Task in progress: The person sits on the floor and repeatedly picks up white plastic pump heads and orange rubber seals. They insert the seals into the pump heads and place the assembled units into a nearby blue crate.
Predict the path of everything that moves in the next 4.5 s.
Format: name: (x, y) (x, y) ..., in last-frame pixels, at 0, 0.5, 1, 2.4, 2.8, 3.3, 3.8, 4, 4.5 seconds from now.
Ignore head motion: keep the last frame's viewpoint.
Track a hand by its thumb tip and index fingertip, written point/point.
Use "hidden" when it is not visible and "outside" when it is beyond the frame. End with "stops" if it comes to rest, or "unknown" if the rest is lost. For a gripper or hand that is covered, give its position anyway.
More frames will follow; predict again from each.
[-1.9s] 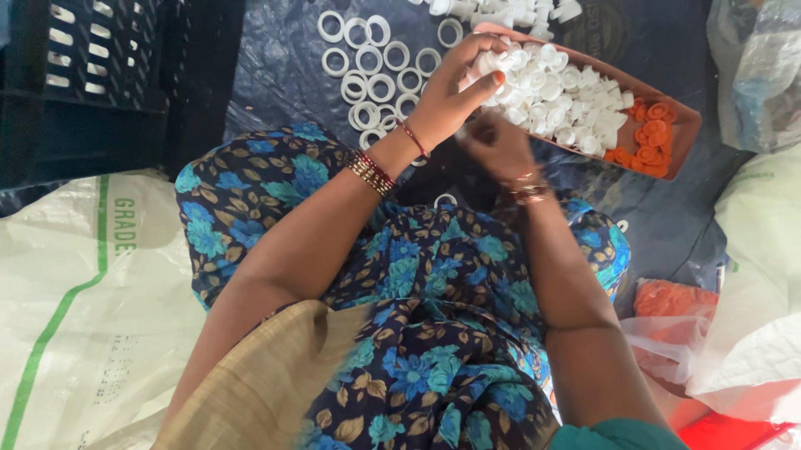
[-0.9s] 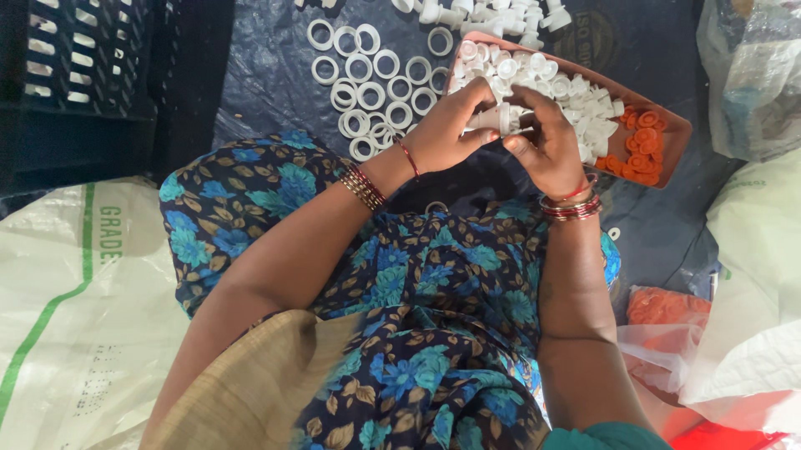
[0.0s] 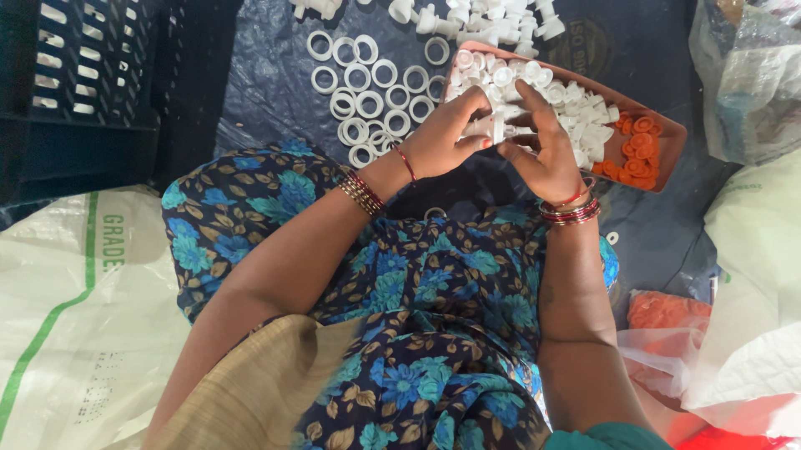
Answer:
white plastic pump body: hidden hidden hidden hidden hidden hidden (476, 81) (479, 115) (479, 107)
left hand: (489, 143)/(486, 112) (485, 147)/(483, 119) (484, 138)/(476, 127) (462, 127)/(480, 102) (442, 20)/outside outside (489, 86)/(479, 73) (482, 103)/(478, 96) (491, 113)/(481, 88)
right hand: (506, 150)/(522, 89) (505, 145)/(513, 96) (489, 144)/(493, 103) (494, 106)/(480, 112) outside (423, 33)/(437, 2) (495, 103)/(497, 65) (613, 108)/(617, 99) (607, 173)/(630, 169)

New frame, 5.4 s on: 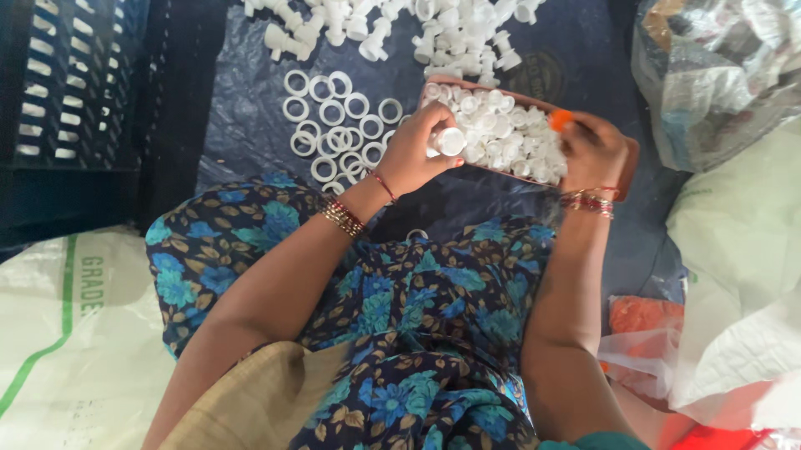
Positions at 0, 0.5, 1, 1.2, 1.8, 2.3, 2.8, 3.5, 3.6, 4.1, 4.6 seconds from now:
white plastic pump body: (448, 141) (443, 140) (443, 138) (446, 138) (446, 135) (447, 131) (445, 137) (444, 132) (445, 133) (448, 137) (423, 109)
orange rubber seal: (561, 120) (453, 139) (451, 136) (454, 136) (453, 130) (453, 128) (456, 134) hidden hidden hidden hidden
white plastic pump cap: hidden hidden hidden hidden hidden hidden (476, 122) (459, 129) (458, 129) (457, 135) (441, 102)
left hand: (462, 162)/(450, 128) (456, 152)/(451, 120) (455, 150)/(449, 119) (458, 152)/(450, 118) (462, 148)/(456, 117) (462, 146)/(456, 115) (459, 154)/(456, 119) (438, 144)/(453, 116) (441, 143)/(455, 116) (461, 159)/(456, 118) (441, 113)/(438, 94)
right hand: (571, 129)/(573, 122) (461, 140)/(465, 134) (462, 138)/(464, 128) (465, 139)/(464, 129) (519, 156)/(510, 145) (511, 157)/(515, 147) (477, 132)/(487, 117) (469, 135)/(470, 122) (465, 134)/(469, 122) (471, 143)/(476, 125) (416, 179)/(412, 158)

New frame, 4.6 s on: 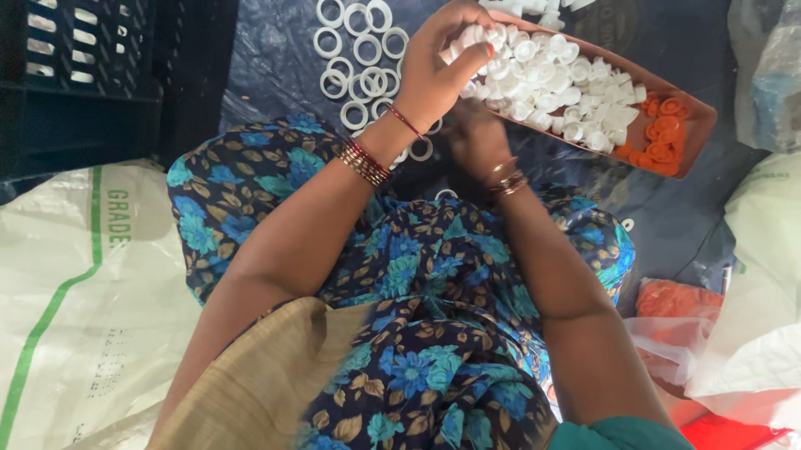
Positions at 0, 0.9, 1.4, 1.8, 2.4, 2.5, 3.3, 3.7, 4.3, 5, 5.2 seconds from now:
white plastic pump body: (467, 48) (487, 87) (491, 90) (491, 93) (491, 95) (492, 98) (498, 82) hidden hidden hidden hidden
white plastic pump cap: (489, 40) (520, 82) (528, 86) (529, 85) (519, 93) (517, 94) hidden hidden hidden hidden hidden
left hand: (487, 54)/(487, 30) (502, 96)/(493, 63) (501, 103)/(494, 72) (502, 107)/(493, 76) (495, 108)/(489, 80) (496, 111)/(488, 82) (512, 99)/(517, 51) (508, 42)/outside outside (490, 97)/(492, 64) (499, 92)/(490, 61)
right hand: (446, 131)/(444, 106) (516, 106)/(522, 61) (525, 106)/(535, 46) (523, 103)/(540, 39) (505, 101)/(504, 79) (502, 112)/(504, 83) (511, 93)/(507, 77) outside/(551, 6) outside (663, 92)/(664, 84) (674, 126)/(697, 112)

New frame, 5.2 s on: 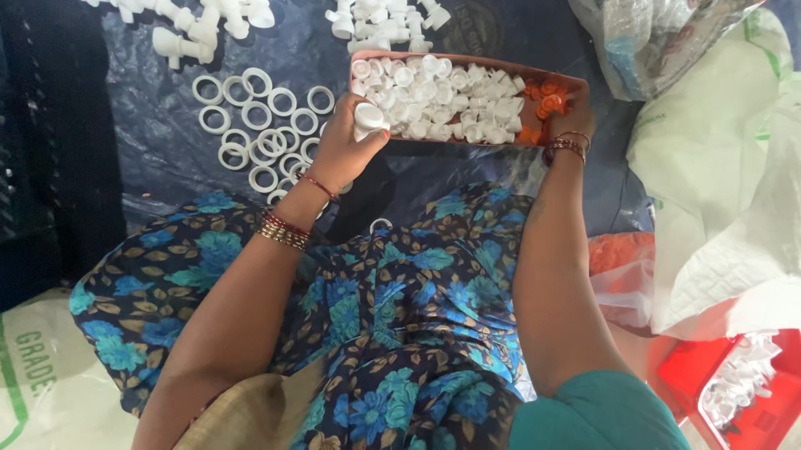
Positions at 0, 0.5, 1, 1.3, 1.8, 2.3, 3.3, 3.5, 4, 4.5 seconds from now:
white plastic pump body: (368, 119) (374, 123) (366, 121) (368, 127) (369, 127) (365, 124) (367, 126) (368, 128) (374, 129) (339, 106)
orange rubber seal: hidden hidden (387, 122) (377, 125) (377, 122) (370, 118) (373, 121) (374, 122) hidden hidden
white plastic pump cap: hidden hidden hidden hidden hidden (447, 115) (380, 113) (382, 115) (381, 123) (354, 93)
left hand: (385, 131)/(369, 106) (391, 138)/(376, 113) (375, 135)/(367, 105) (368, 138)/(370, 109) (385, 140)/(372, 111) (387, 135)/(373, 110) (375, 139)/(369, 106) (372, 141)/(371, 106) (369, 141)/(375, 109) (362, 107)/(353, 89)
right hand: (555, 109)/(569, 92) (560, 107)/(569, 109) (400, 126)/(403, 117) (386, 126)/(388, 117) (400, 121)/(400, 113) (441, 122)/(443, 113) (389, 125)/(388, 104) (392, 125)/(391, 115) (393, 130)/(391, 118) (362, 159)/(363, 145)

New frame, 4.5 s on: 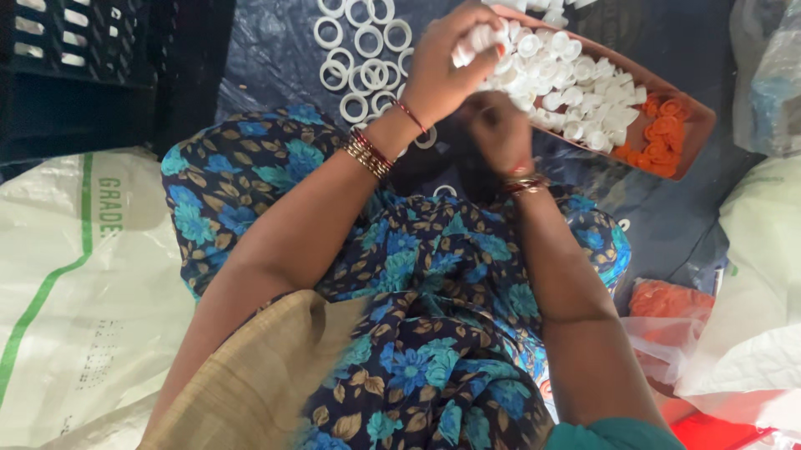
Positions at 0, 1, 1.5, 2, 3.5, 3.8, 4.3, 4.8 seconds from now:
white plastic pump body: (473, 46) (494, 87) (496, 90) (497, 89) (495, 95) (493, 93) (489, 101) (491, 94)
white plastic pump cap: (494, 36) (532, 88) (529, 88) (531, 88) (523, 93) (521, 92) hidden hidden
white plastic ring: hidden (519, 83) (519, 89) (518, 89) (512, 93) (509, 92) stops
left hand: (497, 55)/(495, 31) (509, 100)/(500, 67) (510, 103)/(507, 71) (507, 105)/(503, 70) (500, 109)/(494, 80) (498, 107)/(491, 79) (492, 112)/(490, 85) (498, 105)/(488, 82)
right hand: (464, 114)/(469, 100) (511, 107)/(523, 57) (522, 97)/(522, 62) (528, 100)/(546, 39) (505, 112)/(512, 79) (510, 113)/(514, 83) (501, 108)/(501, 90) (504, 103)/(499, 82)

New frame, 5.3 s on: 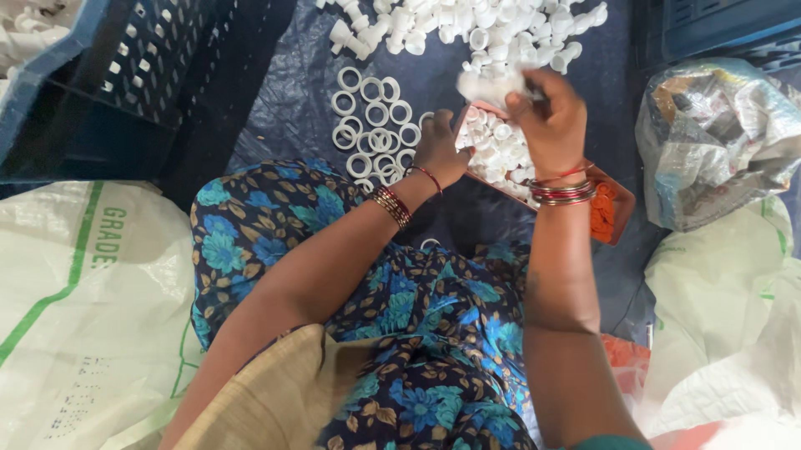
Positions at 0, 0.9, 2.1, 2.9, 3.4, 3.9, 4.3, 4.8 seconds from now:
orange rubber seal: hidden hidden hidden (512, 174) (508, 168) (498, 167) (498, 169) (493, 174)
left hand: (474, 150)/(455, 111) (483, 157)/(471, 106) (499, 166)/(491, 158) (501, 191)/(504, 168) (502, 189)/(504, 163) (501, 188)/(496, 156) (500, 189)/(497, 155) (492, 193)/(494, 162)
right hand: (506, 101)/(524, 76) (521, 118)/(528, 103) (603, 216)/(616, 223) (520, 180)/(527, 179) (522, 192)/(514, 175) (561, 182)/(565, 175) (526, 185)/(535, 179) (538, 177)/(535, 163)

